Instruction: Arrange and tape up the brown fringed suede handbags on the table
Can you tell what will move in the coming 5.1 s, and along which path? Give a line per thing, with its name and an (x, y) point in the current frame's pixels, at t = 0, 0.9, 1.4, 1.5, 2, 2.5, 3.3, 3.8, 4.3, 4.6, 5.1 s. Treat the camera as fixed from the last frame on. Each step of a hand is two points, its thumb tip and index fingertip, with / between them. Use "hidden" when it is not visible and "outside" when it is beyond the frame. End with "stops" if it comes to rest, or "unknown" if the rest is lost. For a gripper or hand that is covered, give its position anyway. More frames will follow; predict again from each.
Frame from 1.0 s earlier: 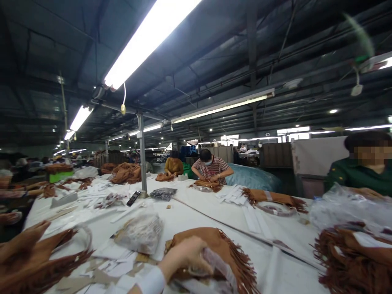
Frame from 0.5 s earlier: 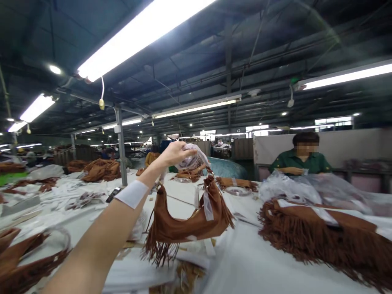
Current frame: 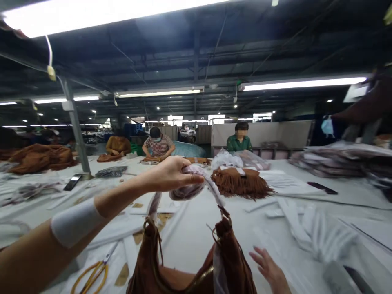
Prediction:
brown fringed suede handbag: (190, 279) hidden outside outside outside (212, 284) (208, 293) (205, 285) (202, 287) (204, 286) outside

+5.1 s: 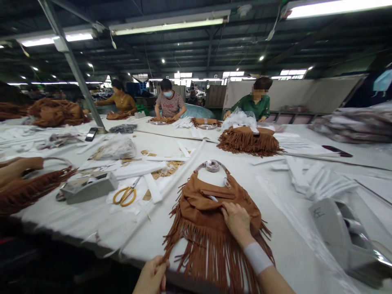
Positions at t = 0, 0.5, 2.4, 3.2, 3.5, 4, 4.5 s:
left hand: (170, 258)/(169, 269) (203, 242)/(210, 234) (201, 216)/(205, 211) (198, 230)/(206, 214) (196, 230)/(206, 214) (213, 231)/(206, 212) (210, 235)/(208, 212)
right hand: (224, 207)/(223, 206) (248, 235)/(248, 223) unknown

